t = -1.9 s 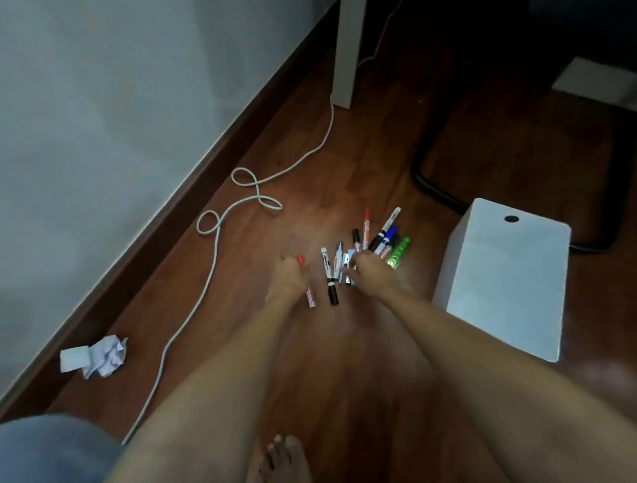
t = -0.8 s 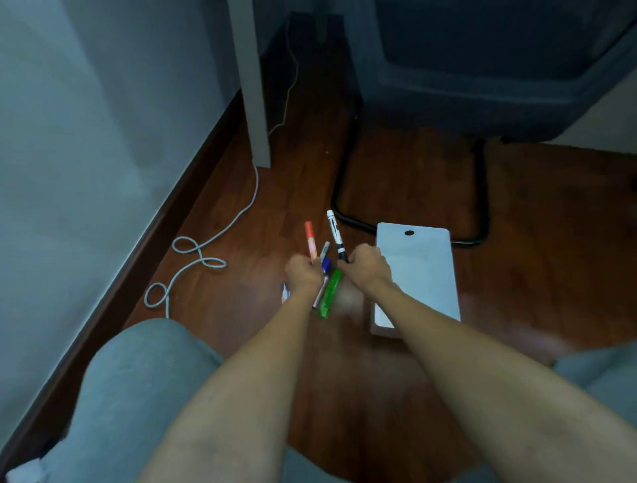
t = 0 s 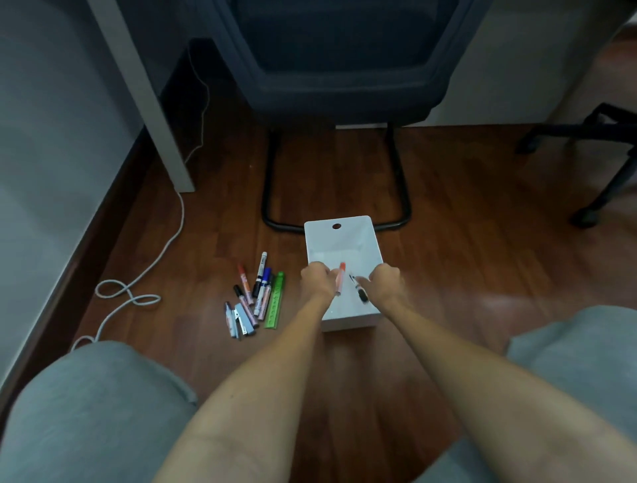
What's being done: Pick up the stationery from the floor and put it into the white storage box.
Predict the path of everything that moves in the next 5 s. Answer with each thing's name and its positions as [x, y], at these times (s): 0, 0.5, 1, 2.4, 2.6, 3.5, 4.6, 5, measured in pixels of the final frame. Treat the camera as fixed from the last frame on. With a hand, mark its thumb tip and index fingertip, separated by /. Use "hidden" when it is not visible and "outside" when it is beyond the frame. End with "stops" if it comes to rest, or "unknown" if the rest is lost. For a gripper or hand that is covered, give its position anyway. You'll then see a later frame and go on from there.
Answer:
red-capped pink marker: [339, 279] [324, 296] stops
white correction pen with lilac cap: [230, 319] [230, 319] [230, 319] [279, 223] [323, 232] [350, 285] stops
black-capped pink marker: [266, 299] [266, 299] [266, 299] [312, 221] [348, 235] hidden [368, 295] [368, 295]
black-capped pink marker: [245, 305] [245, 305] [245, 305] [245, 305] [245, 305] [245, 305] [245, 305] [250, 293]
left hand: [336, 268]/[333, 284] [234, 257]/[236, 264] [227, 314]/[228, 321] [281, 217]/[275, 225] [326, 229]/[322, 239] [271, 229]/[267, 238] [255, 294]/[246, 296] [254, 280]/[249, 288]
right hand: [354, 276]/[369, 288] [275, 250]/[284, 255] [262, 298]/[270, 303] [303, 227]/[318, 233] [340, 242]/[353, 248] [302, 237]/[309, 245] [254, 292]/[269, 288] [254, 284]/[272, 281]

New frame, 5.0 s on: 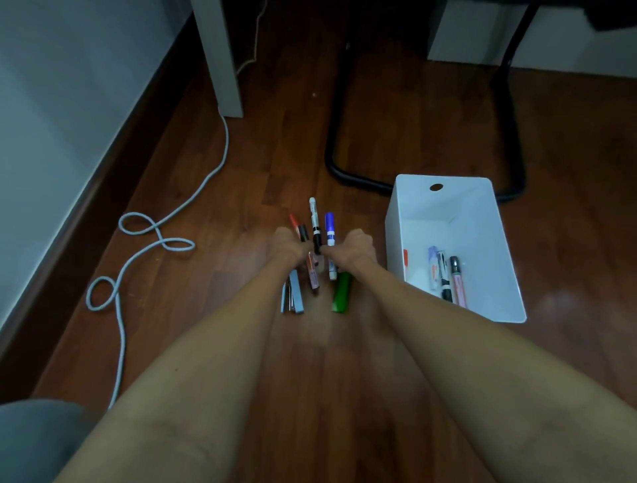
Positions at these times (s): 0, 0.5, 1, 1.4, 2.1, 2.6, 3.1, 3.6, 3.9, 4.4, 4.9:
black-capped pink marker: [310, 259] [381, 178] [443, 235] [410, 276] stops
blue-capped white marker: [330, 245] [409, 167] [459, 234] [423, 270] stops
light blue stapler: [293, 292] [293, 292] [293, 292] [293, 292] [293, 292] [296, 293] [304, 242] [398, 175] [435, 217] [425, 283] [425, 283]
green ruler: [343, 284] [343, 284] [343, 284] [343, 284] [343, 284] [344, 278] [341, 239] [458, 174] [478, 237] [457, 258] [457, 258]
left hand: [315, 243]/[307, 251] [380, 161]/[367, 172] [459, 221]/[439, 226] [423, 192]/[409, 204] [293, 257]/[284, 263] [309, 285]/[286, 288] [315, 235]/[291, 238] [417, 167]/[383, 164] [462, 214]/[430, 203] [450, 208]/[422, 205] [321, 180]/[307, 193]
right hand: [316, 249]/[337, 247] [394, 167]/[414, 180] [462, 244]/[479, 239] [458, 218]/[467, 218] [339, 273]/[355, 268] [333, 286]/[350, 281] [331, 245]/[344, 249] [446, 177]/[454, 185] [478, 234]/[485, 241] [500, 233]/[501, 245] [400, 176]/[396, 201]

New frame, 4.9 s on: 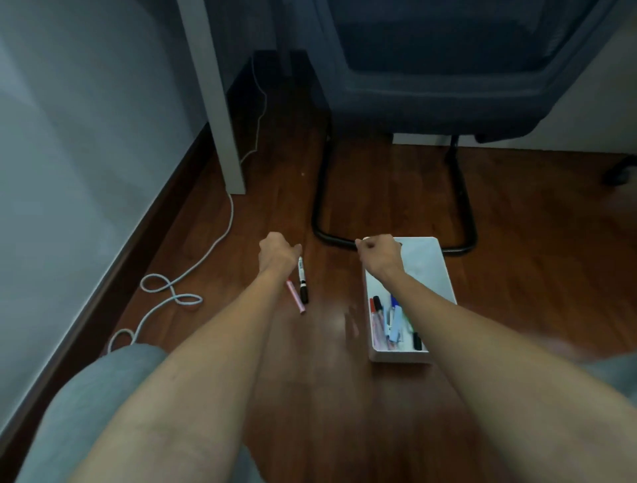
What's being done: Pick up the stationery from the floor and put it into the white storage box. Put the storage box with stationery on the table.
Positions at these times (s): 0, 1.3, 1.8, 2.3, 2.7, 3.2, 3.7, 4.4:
red-capped pink marker: [296, 296] [292, 293] [326, 239] [401, 241] outside stops
black-capped white marker: [303, 280] [312, 295] [342, 244] [415, 248] outside stops
white storage box: [408, 298] [408, 298] [408, 298] [408, 298] [408, 298] [410, 300] [396, 297] [390, 308]
left hand: [301, 244]/[291, 254] [298, 309]/[291, 315] [327, 262]/[324, 264] [397, 264]/[387, 266] [397, 260]/[389, 270] [398, 235]/[385, 242] [355, 245]/[346, 264] [337, 267]/[343, 282]
right hand: [358, 239]/[358, 258] [308, 317]/[325, 307] [331, 261]/[345, 264] [400, 266]/[415, 273] [433, 276]/[435, 286] [474, 333]/[495, 333] [463, 287]/[482, 287] [459, 293]/[444, 297]

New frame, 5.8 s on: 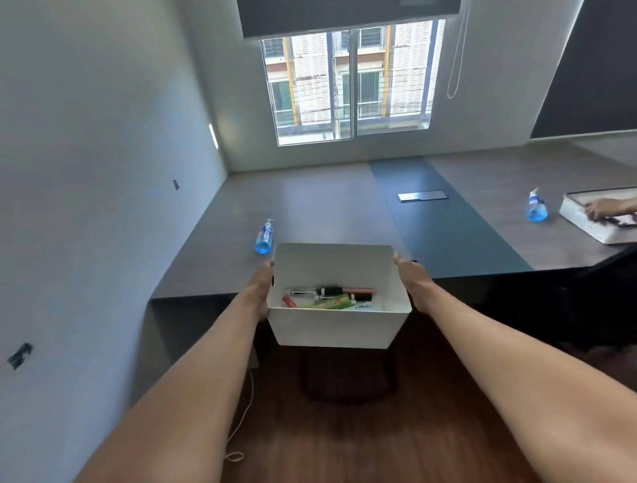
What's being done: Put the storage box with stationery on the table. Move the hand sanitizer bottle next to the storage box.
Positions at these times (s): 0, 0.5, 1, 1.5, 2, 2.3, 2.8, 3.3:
white storage box: [337, 295] [336, 222] [330, 202] [333, 212] stops
left hand: [280, 265]/[292, 271] [281, 202]/[292, 206] [292, 190]/[300, 194] [302, 206]/[311, 210] [300, 206]/[309, 212] [280, 195]/[286, 203] [254, 210]/[257, 212] [262, 232]/[263, 237]
right hand: [390, 248]/[391, 265] [386, 189]/[378, 198] [367, 190]/[364, 202] [361, 198]/[358, 206] [354, 197]/[355, 209] [342, 186]/[345, 188] [278, 203]/[278, 207] [264, 231]/[265, 234]

